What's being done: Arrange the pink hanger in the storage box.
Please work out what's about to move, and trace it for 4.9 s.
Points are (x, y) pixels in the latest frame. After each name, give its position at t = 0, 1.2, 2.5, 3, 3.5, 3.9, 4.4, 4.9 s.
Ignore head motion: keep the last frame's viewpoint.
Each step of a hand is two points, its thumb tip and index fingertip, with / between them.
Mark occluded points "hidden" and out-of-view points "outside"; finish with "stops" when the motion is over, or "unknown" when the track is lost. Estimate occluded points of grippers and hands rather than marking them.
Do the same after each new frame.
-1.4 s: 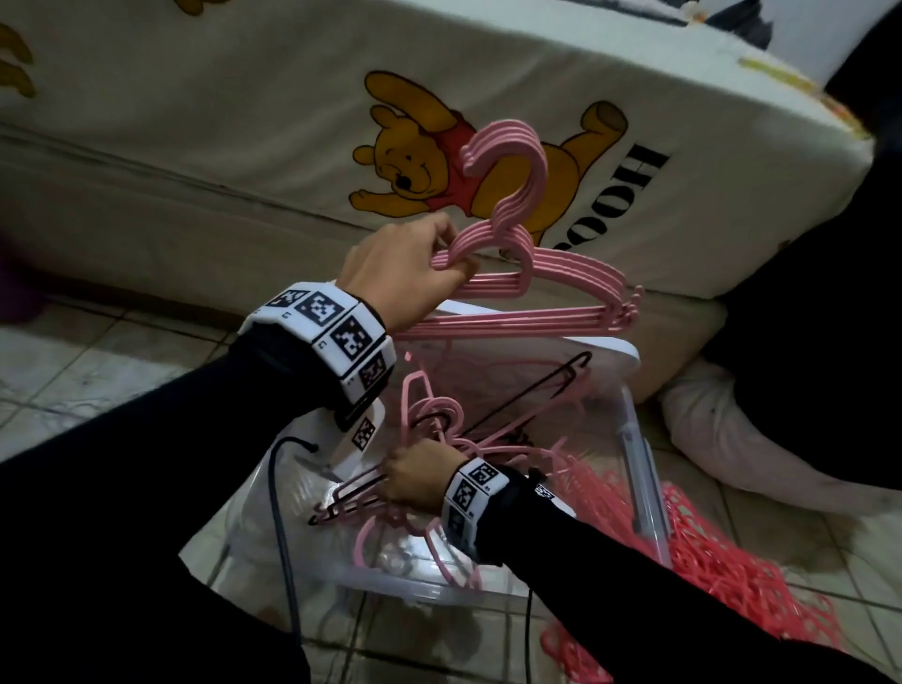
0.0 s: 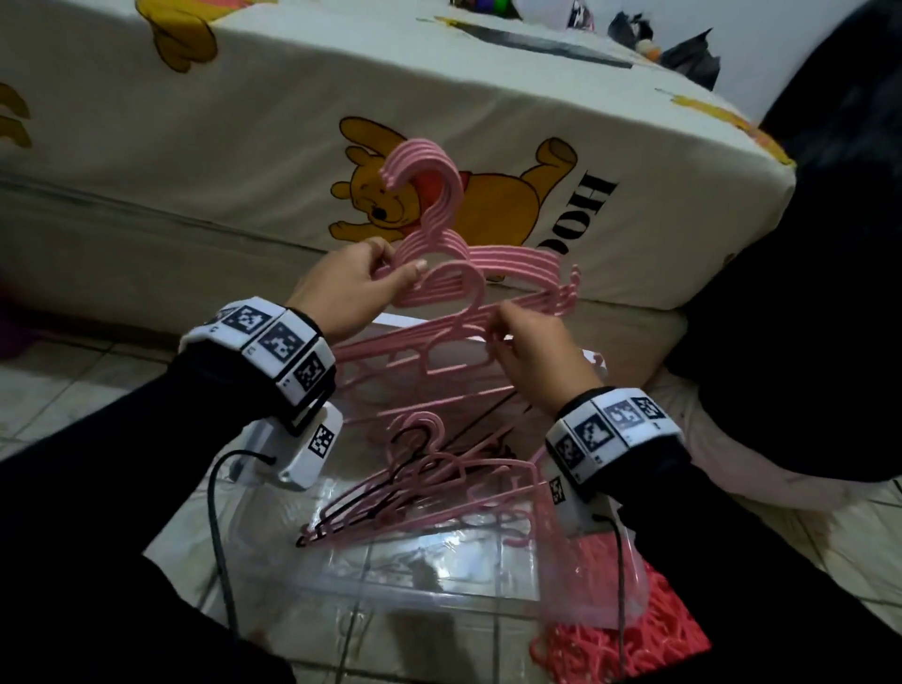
stack of pink hangers: (444, 279) (453, 336) (441, 326) (461, 322) (472, 339) (468, 344) (450, 325) (443, 327)
pink plastic hanger: hidden (443, 476) (419, 474) (424, 435) (499, 353) (481, 342) hidden hidden
left hand: (430, 260)/(404, 282) (432, 317)/(417, 316) (424, 323)/(413, 313) (470, 321)/(431, 315) (480, 305)/(448, 337) (457, 342)/(438, 335) (431, 330)/(420, 319) (430, 332)/(422, 319)
right hand: (493, 340)/(487, 335) (509, 335)/(505, 321) (452, 463)/(450, 461) (459, 418)/(451, 419) (521, 358)/(510, 351) (506, 335)/(506, 325) (502, 455)/(502, 454) (514, 484)/(507, 469)

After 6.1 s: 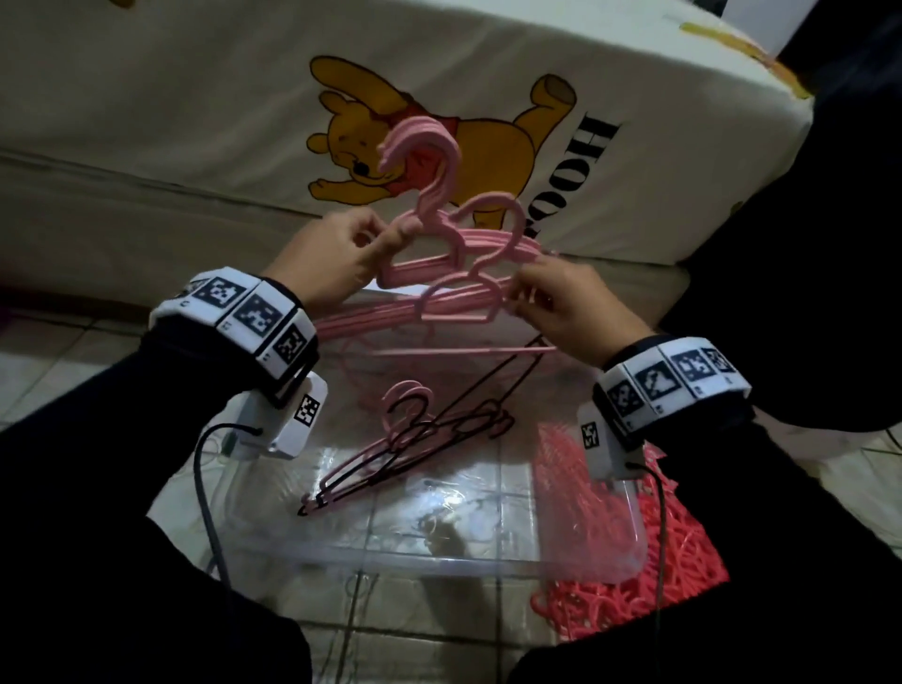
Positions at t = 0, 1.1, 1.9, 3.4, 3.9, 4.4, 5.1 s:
stack of pink hangers: (423, 261) (452, 279) (451, 274) (462, 293) (461, 328) (464, 333) (460, 308)
black plastic hanger: (437, 416) (437, 416) (447, 397) (475, 296) (466, 335) (468, 319) (453, 302)
left hand: (424, 217)/(400, 255) (431, 287)/(425, 264) (429, 282)/(424, 262) (451, 292)/(437, 280) (442, 306)/(424, 294) (453, 339)/(394, 329) (438, 305)/(382, 312)
right hand: (511, 305)/(507, 303) (513, 407)/(512, 398) (512, 400)/(507, 395) (512, 314)/(520, 261) (513, 331)/(494, 318) (516, 325)/(509, 320) (512, 437)/(506, 434)

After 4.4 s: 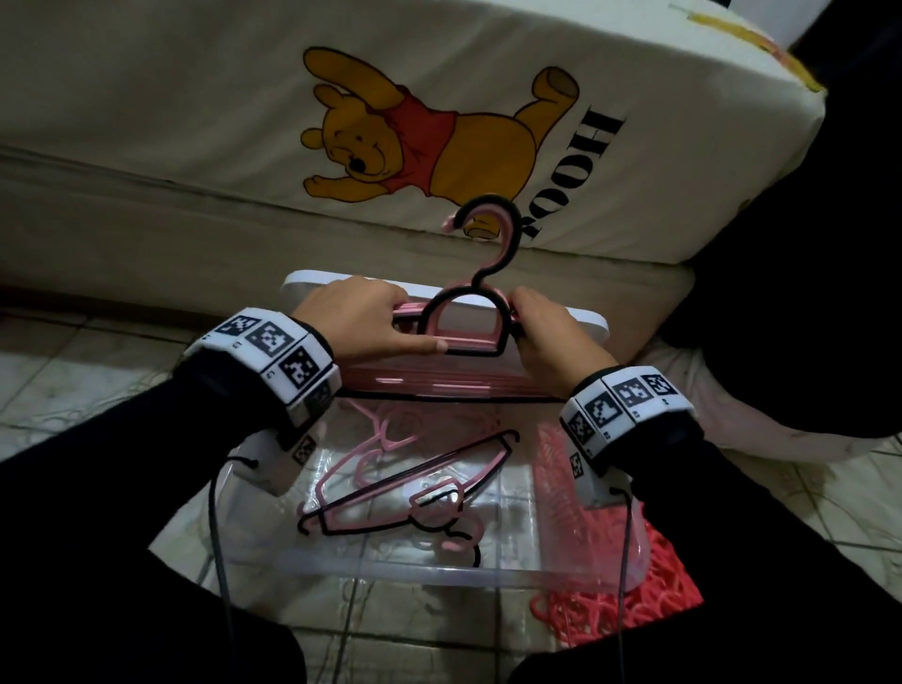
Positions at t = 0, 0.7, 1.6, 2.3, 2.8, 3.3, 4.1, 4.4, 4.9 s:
stack of pink hangers: (462, 336) (457, 309) (462, 294) (457, 262) (456, 278) (459, 281) (450, 239) (406, 207) (384, 208)
black plastic hanger: (462, 327) (453, 307) (459, 297) (456, 266) (453, 280) (456, 284) (447, 247) (402, 207) (379, 211)
black plastic hanger: (426, 501) (426, 501) (426, 501) (440, 474) (428, 496) (424, 492) (436, 432) (452, 383) (466, 386)
pink plastic hanger: (426, 491) (426, 491) (390, 469) (391, 459) (416, 506) stops
left hand: (450, 343)/(389, 332) (434, 307)/(377, 314) (458, 297)/(385, 298) (452, 268)/(384, 275) (445, 277)/(381, 283) (448, 282)/(382, 285) (443, 243)/(370, 252) (406, 212)/(343, 225) (385, 223)/(312, 241)
right hand: (515, 327)/(508, 322) (511, 440)/(505, 438) (424, 428)/(434, 419) (468, 403)/(466, 399) (473, 478)/(471, 476) (430, 474)/(422, 463) (470, 380)/(452, 379) (513, 371)/(502, 362) (488, 463)/(485, 440)

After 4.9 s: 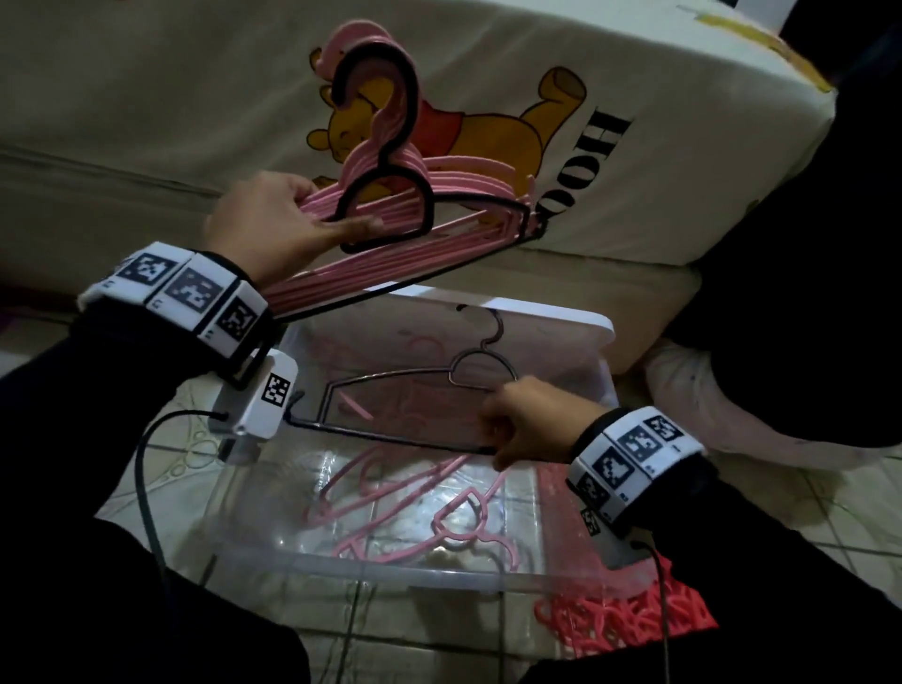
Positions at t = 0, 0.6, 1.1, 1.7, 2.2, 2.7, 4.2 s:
stack of pink hangers: (392, 209) (407, 236) (491, 287) (470, 287) (481, 314) (467, 318) (438, 284)
black plastic hanger: (386, 212) (404, 239) (491, 297) hidden hidden hidden hidden
black plastic hanger: (472, 388) (487, 396) (511, 316) (470, 294) (481, 314) (467, 315) (433, 281)
left hand: (392, 224)/(319, 242) (402, 235)/(331, 257) (494, 300)/(421, 303) (456, 289)/(395, 298) (452, 332)/(426, 309) (415, 301)/(413, 293) (417, 325)/(373, 289)
right hand: (495, 466)/(491, 443) (496, 439)/(491, 439) (505, 363)/(494, 357) (539, 322)/(552, 283) (556, 313)/(537, 302) (547, 323)/(531, 314) (480, 494)/(482, 491)

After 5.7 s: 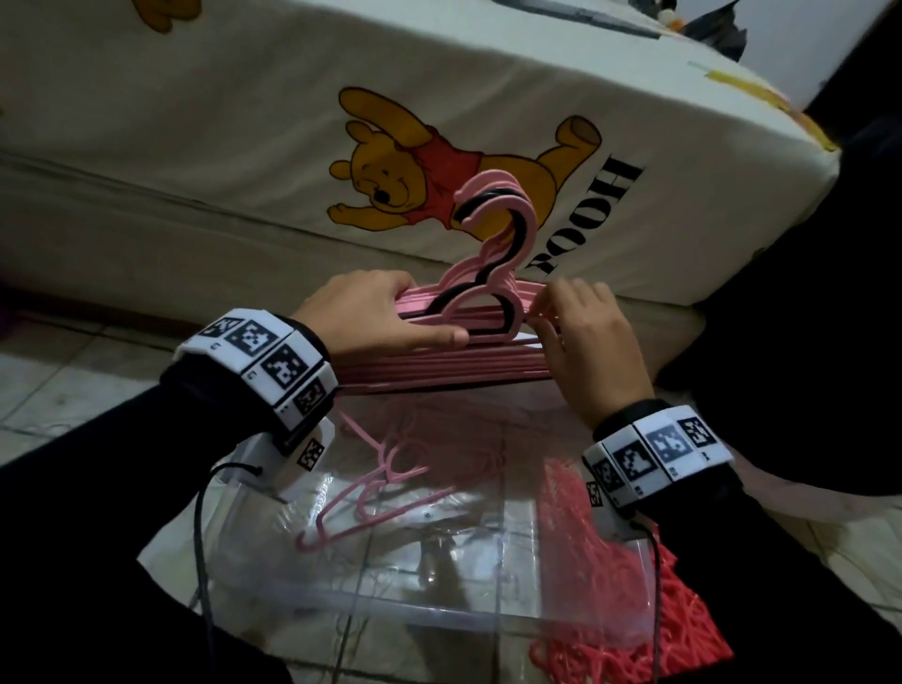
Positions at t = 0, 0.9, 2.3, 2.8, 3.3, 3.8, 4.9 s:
stack of pink hangers: (472, 313) (448, 289) (459, 306) (480, 322) (452, 276) (451, 290) (445, 251)
pink plastic hanger: (395, 501) (404, 492) (469, 325) (488, 333) hidden hidden hidden
pink plastic hanger: (406, 454) (406, 454) (406, 454) (406, 454) (406, 454) (396, 460) (417, 472)
left hand: (468, 332)/(418, 318) (436, 301)/(392, 293) (452, 320)/(402, 302) (456, 357)/(430, 317) (390, 303)/(389, 280) (401, 306)/(397, 282) (385, 279)/(379, 248)
right hand: (536, 315)/(543, 308) (429, 473)/(426, 452) (535, 355)/(537, 349) (541, 333)/(544, 329) (488, 436)/(496, 437) (392, 470)/(392, 466) (423, 460)/(428, 472)

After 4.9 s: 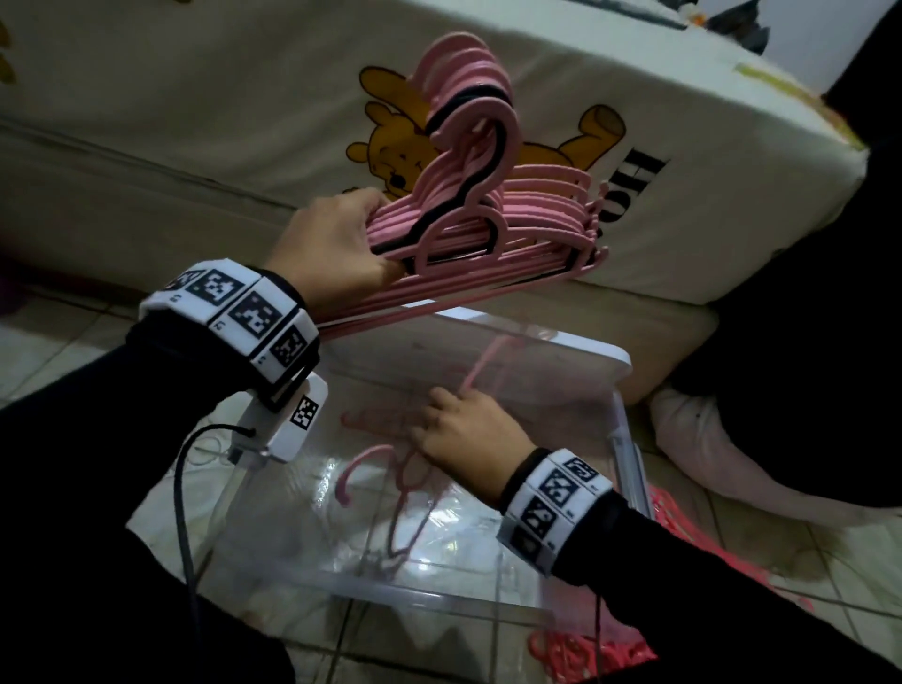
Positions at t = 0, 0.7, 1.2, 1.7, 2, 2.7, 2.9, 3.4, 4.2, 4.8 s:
stack of pink hangers: (465, 237) (476, 283) (486, 307) (473, 290) (479, 281) (490, 287) (488, 283) (489, 284) (505, 304) (504, 290)
pink plastic hanger: (430, 458) (527, 333) (507, 316) hidden hidden hidden hidden hidden hidden hidden
pink plastic hanger: (430, 402) (430, 402) (430, 402) (430, 402) (430, 402) (448, 415) (449, 432) (537, 370) (596, 354) (567, 340)
left hand: (403, 263)/(398, 232) (472, 327)/(435, 268) (469, 330)/(443, 298) (431, 309)/(413, 284) (426, 302)/(417, 273) (435, 304)/(429, 277) (427, 302)/(425, 271) (437, 311)/(431, 273) (489, 371)/(446, 285) (501, 357)/(447, 276)
right hand: (434, 448)/(438, 460) (566, 317)/(564, 304) (544, 296)/(541, 285) (514, 414)/(510, 412) (504, 441)/(499, 415) (467, 418)/(467, 409) (482, 412)/(474, 401) (562, 370)/(559, 362) (604, 345)/(610, 333) (585, 333)/(590, 316)

